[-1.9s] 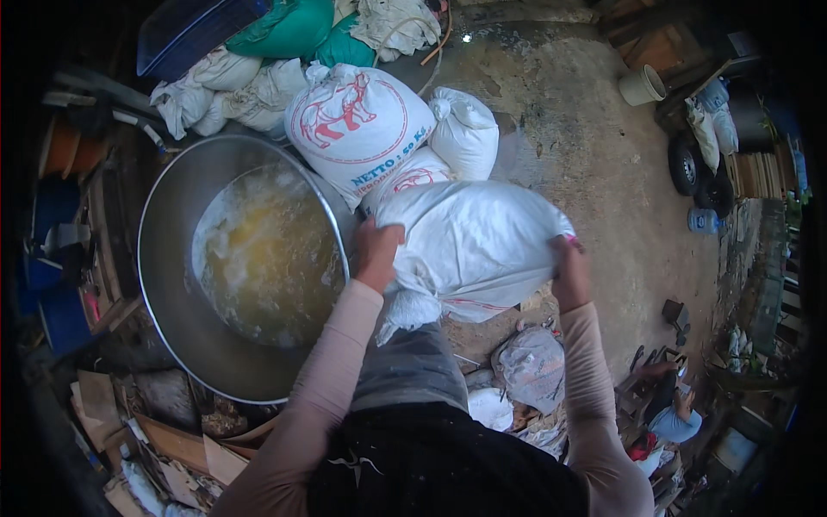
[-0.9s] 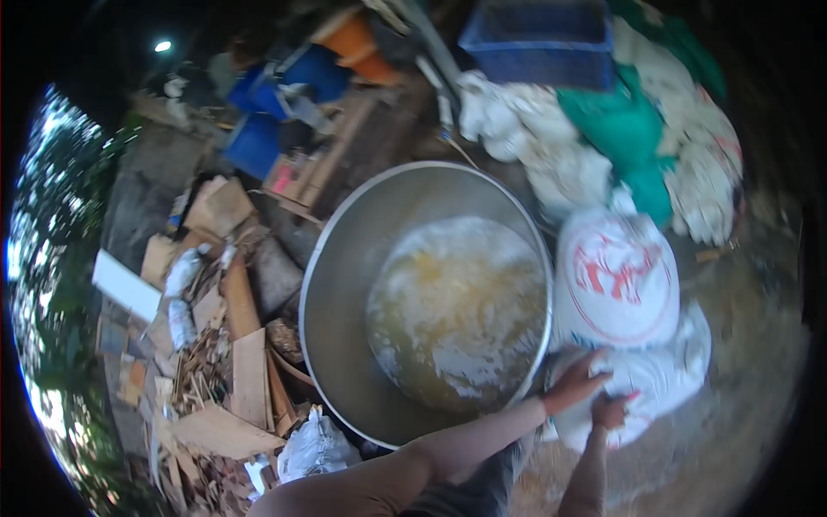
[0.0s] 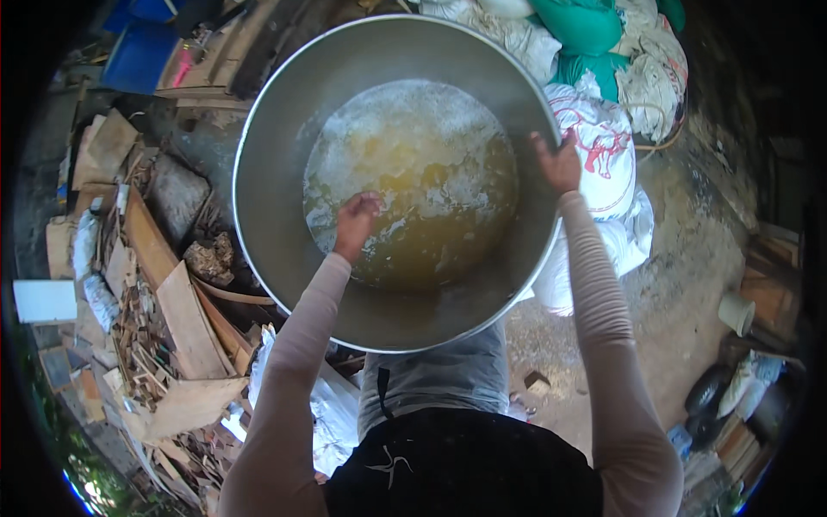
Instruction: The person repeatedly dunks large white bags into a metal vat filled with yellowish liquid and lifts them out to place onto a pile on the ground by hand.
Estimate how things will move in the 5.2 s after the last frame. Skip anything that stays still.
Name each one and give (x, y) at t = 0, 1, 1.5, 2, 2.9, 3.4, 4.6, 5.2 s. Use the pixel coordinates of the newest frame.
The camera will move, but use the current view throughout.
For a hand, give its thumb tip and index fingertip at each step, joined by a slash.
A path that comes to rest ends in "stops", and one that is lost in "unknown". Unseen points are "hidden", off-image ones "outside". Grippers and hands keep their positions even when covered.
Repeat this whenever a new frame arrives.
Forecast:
white tied sack with red print: hidden hidden hidden hidden (398, 181) (386, 195) (389, 200) (400, 205)
left hand: (372, 199)/(377, 194) (398, 178)/(397, 173) (435, 195)/(428, 194) (413, 207)/(414, 205) (410, 209)/(404, 210) (409, 219)/(403, 215) (405, 230)/(401, 225) (399, 245)/(397, 242)
right hand: (534, 137)/(568, 133) (554, 166)/(573, 146) (574, 177)/(593, 162) (570, 178)/(589, 164) (568, 173)/(586, 162) (567, 173)/(584, 164) (564, 161)/(585, 155) (560, 159)/(581, 155)

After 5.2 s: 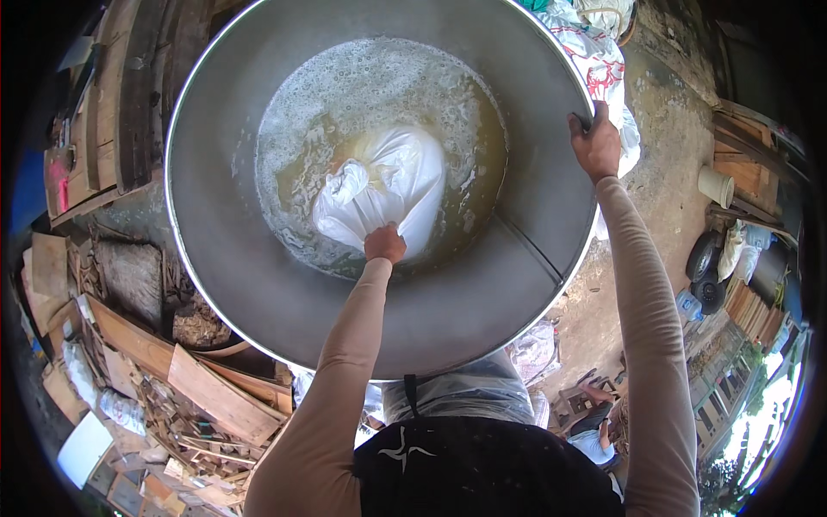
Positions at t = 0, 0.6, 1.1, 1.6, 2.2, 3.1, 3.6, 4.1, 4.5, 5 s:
white tied sack with red print: (381, 189) (386, 187) (387, 192) (380, 199) (391, 204) (409, 206) (416, 213) (414, 224) (421, 242) (549, 442)
left hand: (398, 234)/(393, 230) (400, 238)/(399, 234) (409, 244)/(408, 238) (405, 255)/(401, 251) (386, 240)/(365, 233) (407, 243)/(397, 235) (404, 250)/(398, 242) (403, 264)/(396, 256) (396, 299)/(393, 290) outside
right hand: (573, 113)/(593, 104) (573, 111)/(592, 104) (569, 108)/(597, 81) (392, 188)/(380, 160) (412, 188)/(418, 173) (445, 203)/(454, 188) (446, 206)/(450, 195) (448, 229)/(457, 214) (466, 244)/(478, 226) (628, 413)/(637, 371)

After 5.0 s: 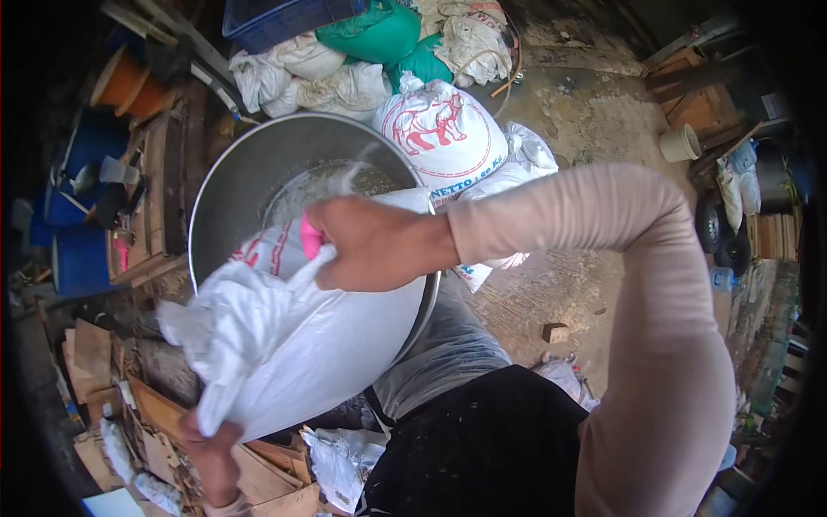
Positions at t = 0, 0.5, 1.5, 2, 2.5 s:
white tied sack with red print: (317, 323) (514, 113) (485, 174) (481, 164) (479, 180)
left hand: (228, 420)/(213, 398) (265, 104)/(283, 67) (513, 125)/(521, 119) (467, 137)/(478, 115) (328, 342)/(313, 320)
right hand: (332, 269)/(324, 239) (641, 119)/(649, 98) (528, 180)/(534, 178) (504, 182)/(509, 178) (503, 186)/(514, 172)

